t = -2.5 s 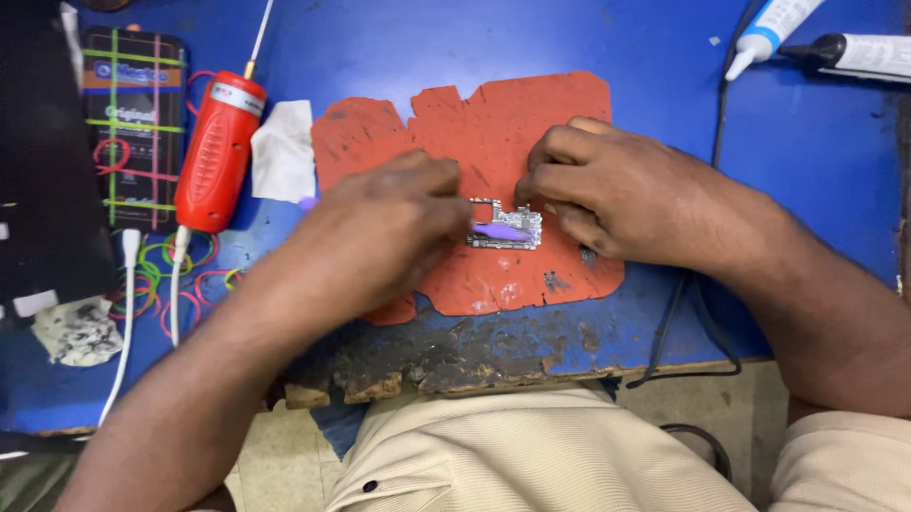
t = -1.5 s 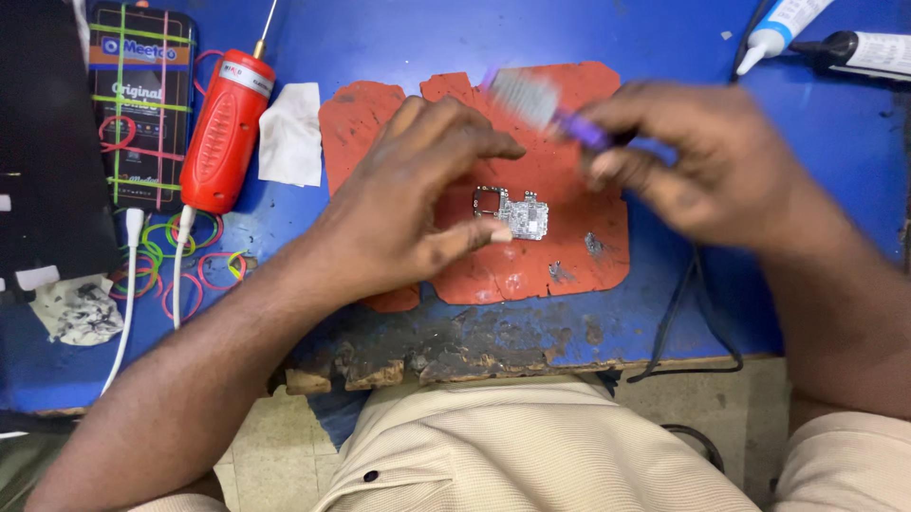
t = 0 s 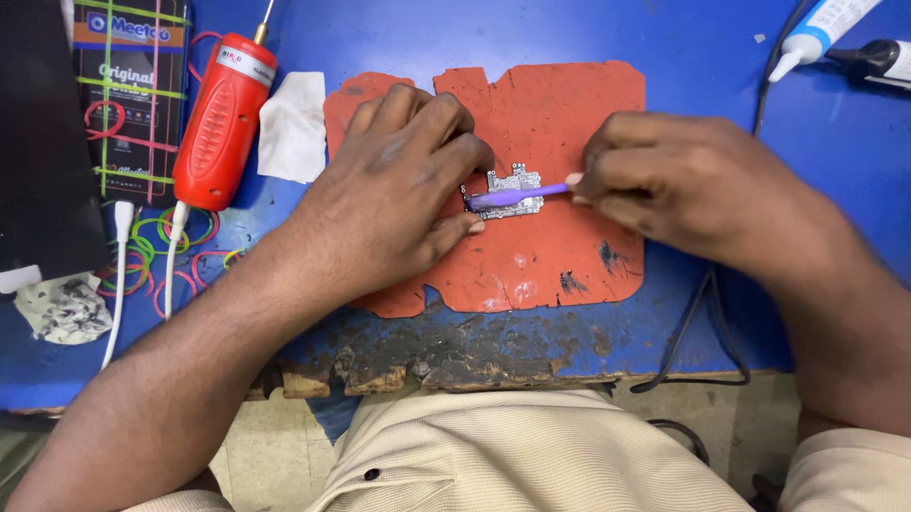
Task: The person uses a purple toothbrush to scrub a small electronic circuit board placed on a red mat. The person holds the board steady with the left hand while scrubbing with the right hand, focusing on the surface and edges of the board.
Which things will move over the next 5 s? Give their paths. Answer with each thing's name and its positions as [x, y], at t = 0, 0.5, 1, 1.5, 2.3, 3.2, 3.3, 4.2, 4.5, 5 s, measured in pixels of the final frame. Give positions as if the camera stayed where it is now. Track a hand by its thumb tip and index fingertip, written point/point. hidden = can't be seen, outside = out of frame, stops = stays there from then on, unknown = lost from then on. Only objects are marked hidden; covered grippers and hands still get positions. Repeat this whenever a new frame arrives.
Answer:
purple toothbrush: [555, 189] [588, 166] [557, 186] [569, 181] [576, 182] [564, 189] [598, 183] [568, 191] [568, 192] [605, 183]
right hand: [606, 204]/[595, 180] [612, 193]/[600, 175] [610, 209]/[605, 193] [613, 211]/[606, 190] [615, 208]/[606, 193] [617, 215]/[610, 199] [625, 212]/[614, 196] [629, 209]/[620, 191] [628, 209]/[619, 191] [641, 215]/[627, 196]

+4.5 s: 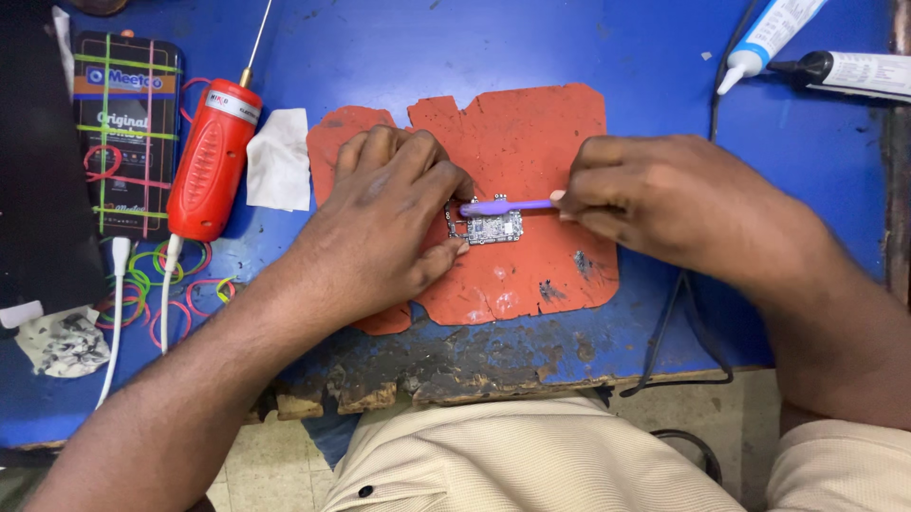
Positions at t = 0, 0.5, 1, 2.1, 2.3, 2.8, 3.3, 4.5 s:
purple toothbrush: [541, 205] [574, 195] [536, 227] [544, 226] [541, 215] [551, 207] [542, 200] [566, 192]
left hand: [458, 251]/[457, 193] [457, 251]/[459, 193] [433, 253]/[457, 189] [438, 229]/[451, 198] [438, 227]/[451, 200] [426, 224]/[455, 194] [433, 218]/[458, 193] [456, 250]/[458, 193]
right hand: [598, 218]/[588, 202] [609, 223]/[594, 206] [588, 244]/[566, 221] [590, 245]/[576, 234] [587, 228]/[577, 216] [592, 226]/[577, 213] [583, 217]/[574, 203] [598, 218]/[586, 204]

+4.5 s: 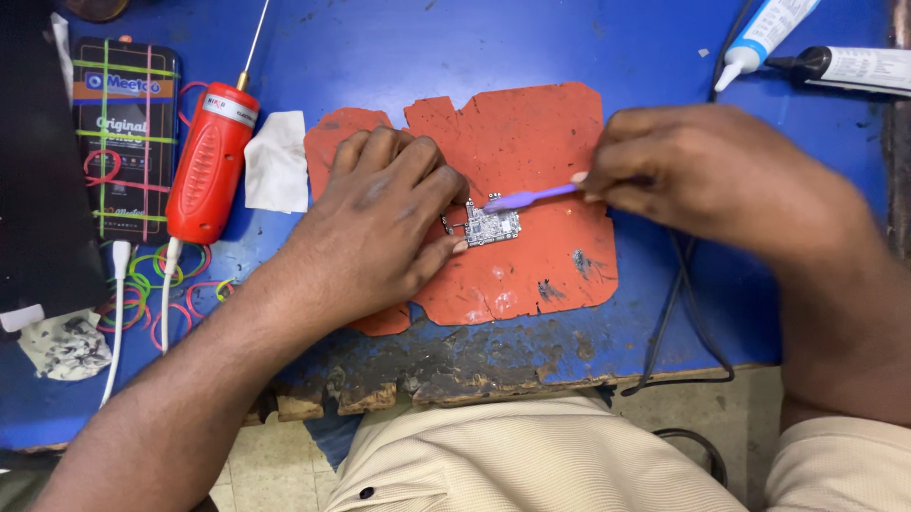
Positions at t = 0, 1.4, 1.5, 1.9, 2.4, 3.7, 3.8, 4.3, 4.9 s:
purple toothbrush: [564, 189] [566, 194] [559, 194] [534, 207] [563, 200] [550, 214] [569, 200] [530, 212] [524, 206]
left hand: [453, 249]/[455, 192] [454, 249]/[456, 188] [453, 249]/[452, 192] [458, 249]/[452, 196] [453, 259]/[455, 192] [437, 231]/[455, 188] [429, 226]/[454, 188] [433, 223]/[456, 192] [446, 249]/[453, 193]

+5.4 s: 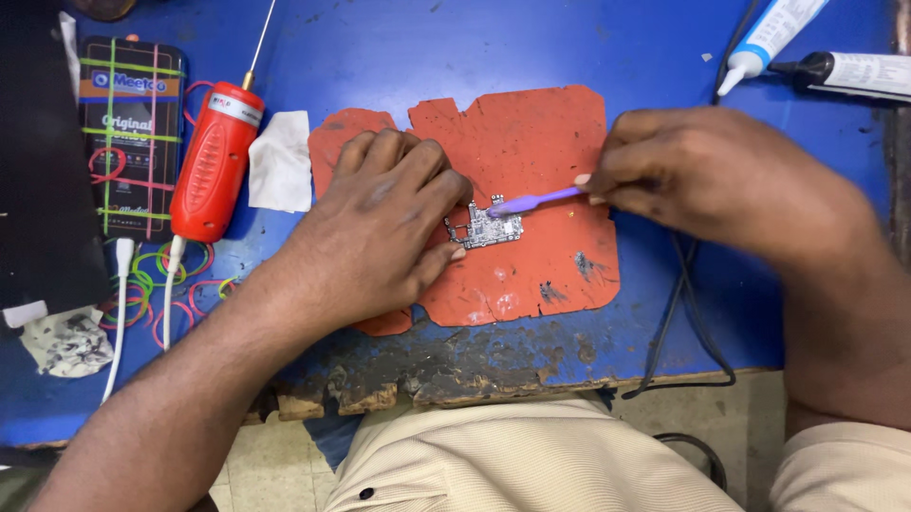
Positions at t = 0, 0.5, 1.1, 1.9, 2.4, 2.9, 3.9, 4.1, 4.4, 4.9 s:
purple toothbrush: [567, 192] [531, 209] [526, 207] [568, 187] [531, 204] [566, 189] [564, 191] [548, 200] [535, 200] [569, 193]
right hand: [593, 214]/[581, 199] [588, 226]/[570, 210] [594, 224]/[569, 207] [603, 206]/[588, 195] [606, 223]/[575, 208] [608, 206]/[591, 195] [601, 211]/[581, 198] [597, 218]/[578, 205] [618, 213]/[585, 203] [610, 213]/[588, 198]

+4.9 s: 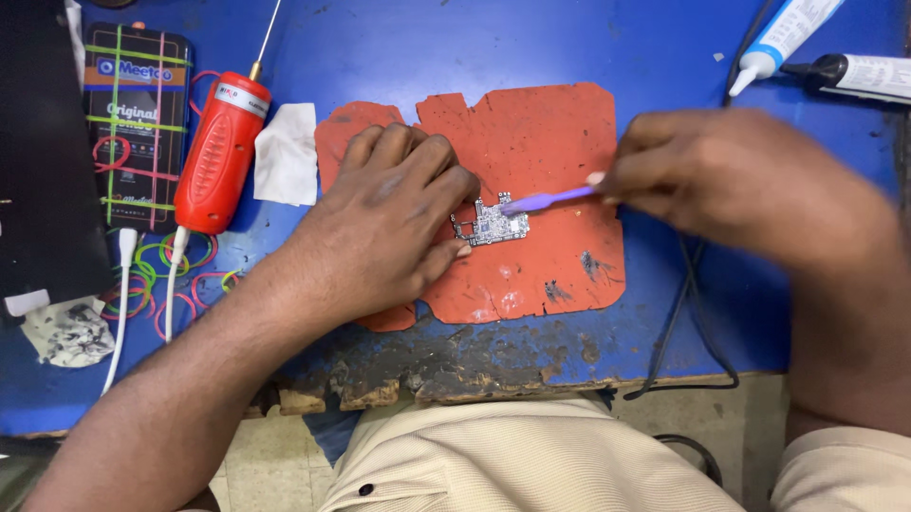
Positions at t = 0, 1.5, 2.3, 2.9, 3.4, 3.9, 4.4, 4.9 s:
purple toothbrush: [578, 193] [563, 212] [551, 216] [557, 213] [543, 217] [564, 191] [552, 199] [553, 195]
left hand: [454, 250]/[463, 192] [439, 248]/[466, 189] [445, 236]/[467, 187] [440, 224]/[464, 189] [449, 220]/[465, 189] stops
right hand: [619, 214]/[596, 198] [606, 226]/[588, 214] [595, 229]/[579, 214] [603, 232]/[577, 214] [603, 228]/[591, 219] [598, 211]/[578, 192] stops

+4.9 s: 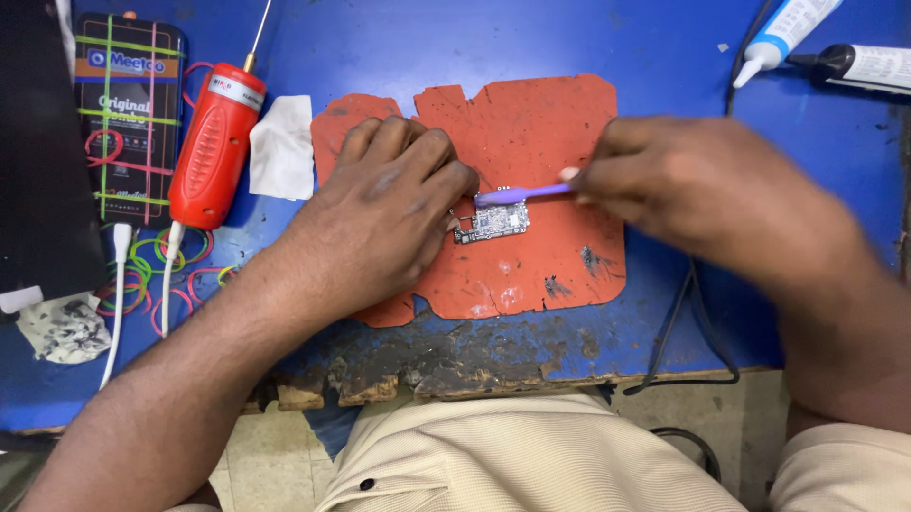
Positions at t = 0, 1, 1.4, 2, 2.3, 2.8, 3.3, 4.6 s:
purple toothbrush: [554, 189] [552, 191] [540, 196] [558, 188] [572, 186] [541, 197] [620, 119] [545, 192]
small circuit board: [492, 218] [493, 218] [491, 219] [492, 218] [492, 218] [491, 220] [492, 216] [502, 243]
left hand: [447, 218]/[466, 183] [447, 214]/[467, 181] [447, 212]/[464, 181] [445, 211]/[465, 182] [447, 214]/[467, 181] [449, 215]/[462, 184] [466, 255]/[459, 186] [453, 243]/[483, 212]
right hand: [596, 209]/[580, 192] [595, 208]/[581, 188] [607, 207]/[591, 194] [603, 208]/[581, 189] [608, 203]/[588, 194] [600, 214]/[581, 198] [653, 122]/[650, 95] [584, 168]/[571, 173]

